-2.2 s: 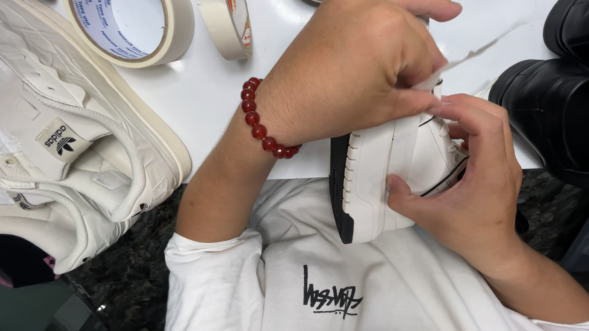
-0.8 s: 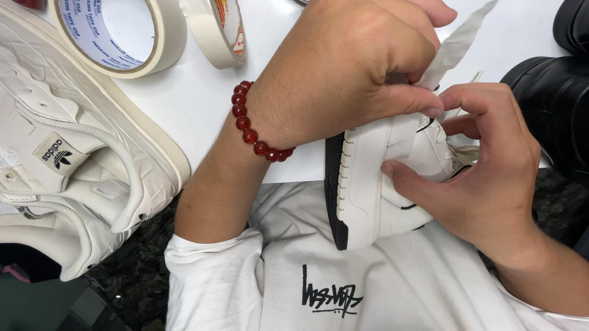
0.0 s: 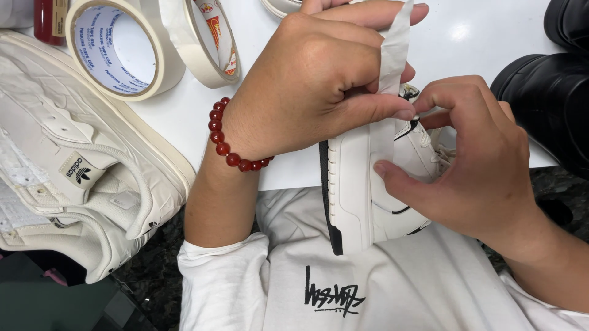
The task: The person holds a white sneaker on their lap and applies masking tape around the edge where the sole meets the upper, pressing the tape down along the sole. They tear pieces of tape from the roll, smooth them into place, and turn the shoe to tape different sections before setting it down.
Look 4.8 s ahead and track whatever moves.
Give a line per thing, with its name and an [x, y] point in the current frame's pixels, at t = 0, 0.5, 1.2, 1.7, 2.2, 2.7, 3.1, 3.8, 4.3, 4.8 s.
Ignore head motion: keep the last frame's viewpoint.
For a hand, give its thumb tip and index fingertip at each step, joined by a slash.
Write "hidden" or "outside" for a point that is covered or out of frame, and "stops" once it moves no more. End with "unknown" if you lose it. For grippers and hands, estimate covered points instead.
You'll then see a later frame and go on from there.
white high-top sneaker with black sole: [373, 161] [376, 151] [372, 149] [371, 151] [368, 158] [376, 170] [382, 197] [395, 291] [390, 326] outside
torn strip of masking tape: [388, 92] [385, 90] [381, 82] [383, 79] [379, 76] [381, 86] [398, 173] [423, 271] [416, 300] outside
left hand: [402, 119]/[353, 100] [405, 113]/[359, 102] [407, 104]/[375, 96] [404, 102]/[363, 95] [401, 105]/[368, 89] [402, 114]/[378, 94] [427, 219]/[399, 193] [449, 300]/[411, 285] [442, 328]/[421, 309] outside
right hand: [380, 163]/[421, 106] [378, 167]/[416, 109] [374, 156]/[414, 109] [370, 146]/[409, 95] [364, 149]/[397, 104] [368, 152]/[369, 60] [381, 207]/[418, 105] [394, 259]/[434, 197] [388, 272]/[434, 233] [379, 291]/[432, 260]

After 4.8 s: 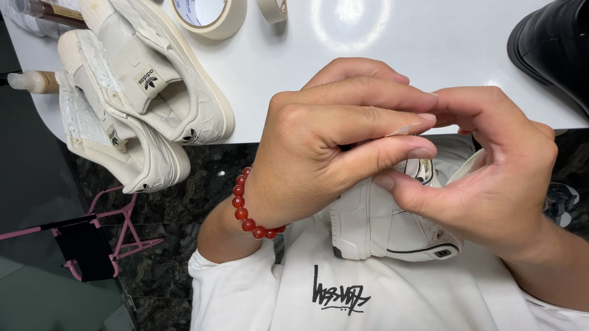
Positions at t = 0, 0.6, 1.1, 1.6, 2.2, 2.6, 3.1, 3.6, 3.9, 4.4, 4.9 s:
white high-top sneaker with black sole: [387, 207] [399, 202] [408, 191] [414, 194] [419, 191] [422, 192] [433, 195] [432, 187] [432, 193] [411, 229] [373, 260]
torn strip of masking tape: [400, 133] [410, 152] [420, 155] [426, 162] [424, 158] [423, 153] [437, 163] [432, 154] [435, 157] hidden hidden
left hand: [420, 151]/[429, 126] [401, 178]/[414, 106] [408, 209]/[412, 115] [414, 210]/[408, 107] [408, 202]/[386, 141] [406, 194]/[392, 148] [417, 200]/[408, 146] [413, 190]/[395, 146] [411, 194]/[393, 150] [381, 260]/[366, 157] [383, 282]/[381, 251]
right hand: [380, 166]/[428, 104] [396, 179]/[442, 101] [423, 158]/[429, 138] [440, 162]/[458, 141] [437, 153]/[455, 131] [426, 145]/[433, 115] [446, 152]/[428, 99] [445, 147]/[443, 96] [444, 152]/[447, 95] [451, 213]/[394, 148] [405, 255]/[396, 239]

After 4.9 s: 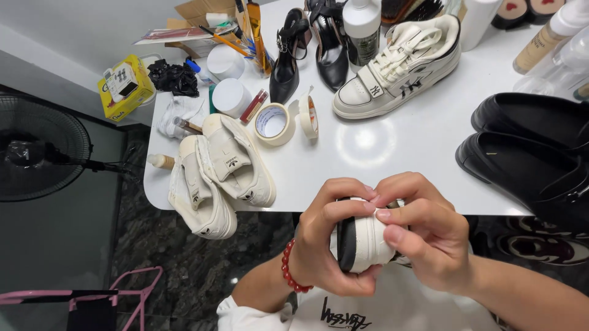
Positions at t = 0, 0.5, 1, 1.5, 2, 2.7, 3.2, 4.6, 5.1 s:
white high-top sneaker with black sole: [368, 239] [332, 238] [327, 224] [337, 223] [336, 217] [333, 214] [339, 212] [348, 201] [354, 203]
narrow masking tape roll with orange core: [308, 118] [308, 118] [351, 128] [395, 179] [390, 194] [386, 178] [410, 150] [424, 152] [419, 159]
left hand: [376, 266]/[368, 211] [297, 195]/[295, 178] [294, 170]/[306, 164] [312, 168]/[319, 163] [318, 164]/[321, 153] [315, 209]/[292, 182] [329, 218]/[296, 171] [340, 209]/[333, 163] [344, 191]/[335, 160]
right hand: [387, 242]/[381, 228] [321, 130]/[323, 116] [341, 144]/[336, 134] [373, 177]/[374, 173] [364, 202]/[363, 179] [358, 187]/[363, 167] [373, 152]/[386, 142] [401, 149]/[411, 145] [395, 152]/[409, 145]

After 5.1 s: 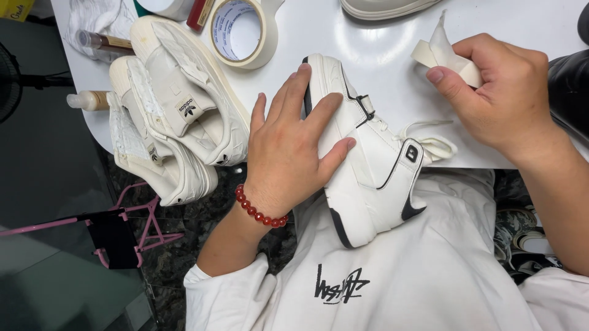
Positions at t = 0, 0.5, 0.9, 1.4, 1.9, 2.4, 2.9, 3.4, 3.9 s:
narrow masking tape roll with orange core: [449, 64] [446, 99] [422, 129] [431, 137] [473, 178] [502, 175] [458, 168] [451, 173] [490, 142]
left hand: [347, 146]/[334, 97] [357, 137]/[329, 50] [375, 151]/[380, 122] [356, 160]/[359, 156] [348, 161]/[346, 166] [340, 180]/[345, 165] [308, 211]/[333, 200] [340, 220]/[346, 205] [348, 181]/[354, 173]
right hand: [429, 73]/[453, 59] [427, 116]/[436, 88] [406, 169]/[400, 133] [399, 176]/[403, 137] [425, 208]/[400, 196] [450, 221]/[424, 201] [421, 204]/[425, 168] [427, 205]/[423, 167] [444, 184]/[443, 145]

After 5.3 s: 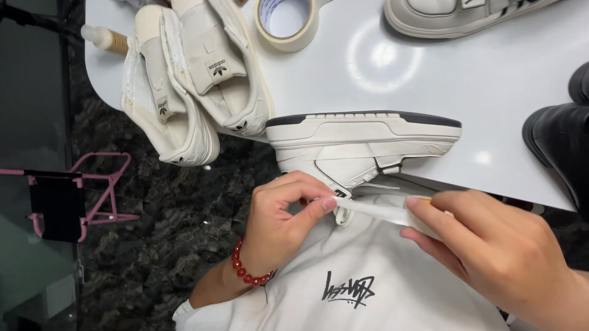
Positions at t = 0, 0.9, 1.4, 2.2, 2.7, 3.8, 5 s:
white high-top sneaker with black sole: [359, 149] [359, 149] [366, 153] [367, 155] [366, 155] [365, 156] [365, 160]
narrow masking tape roll with orange core: [437, 216] [528, 196] [569, 208] outside [588, 231] [573, 226] [557, 213]
left hand: [332, 201]/[331, 199] [303, 160]/[302, 161] [322, 155]/[311, 153] [324, 154]/[311, 148] [323, 153]/[309, 147] [319, 152]/[305, 149] [318, 156]/[304, 152]
right hand: [406, 233]/[414, 202] [529, 213]/[509, 181] [535, 211]/[552, 243] [567, 252]/[573, 258] [564, 251]/[569, 259] [544, 243]/[554, 251] [523, 236]/[533, 242]

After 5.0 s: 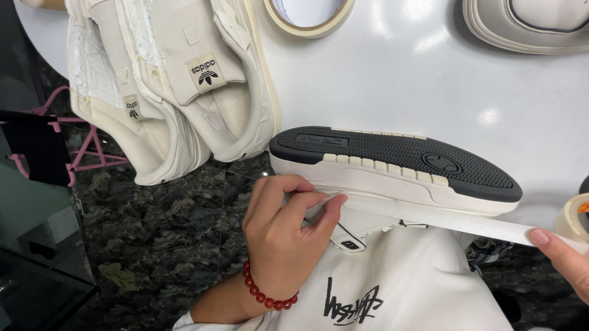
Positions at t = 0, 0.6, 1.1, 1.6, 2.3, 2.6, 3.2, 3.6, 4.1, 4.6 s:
white high-top sneaker with black sole: [391, 181] [391, 184] [395, 183] [394, 193] [380, 198] [386, 194] [386, 192] [390, 192] [388, 190] [395, 193]
narrow masking tape roll with orange core: [574, 221] hidden hidden [587, 236] outside [575, 220] [568, 199] [565, 197] [535, 207] hidden
left hand: [338, 199]/[321, 200] [333, 198]/[318, 191] [348, 204]/[339, 201] [354, 208]/[350, 206] [332, 212]/[325, 214] [329, 209]/[322, 212] [324, 214]/[314, 220] [338, 218]/[330, 221] [366, 221]/[358, 226] [365, 220]/[358, 226]

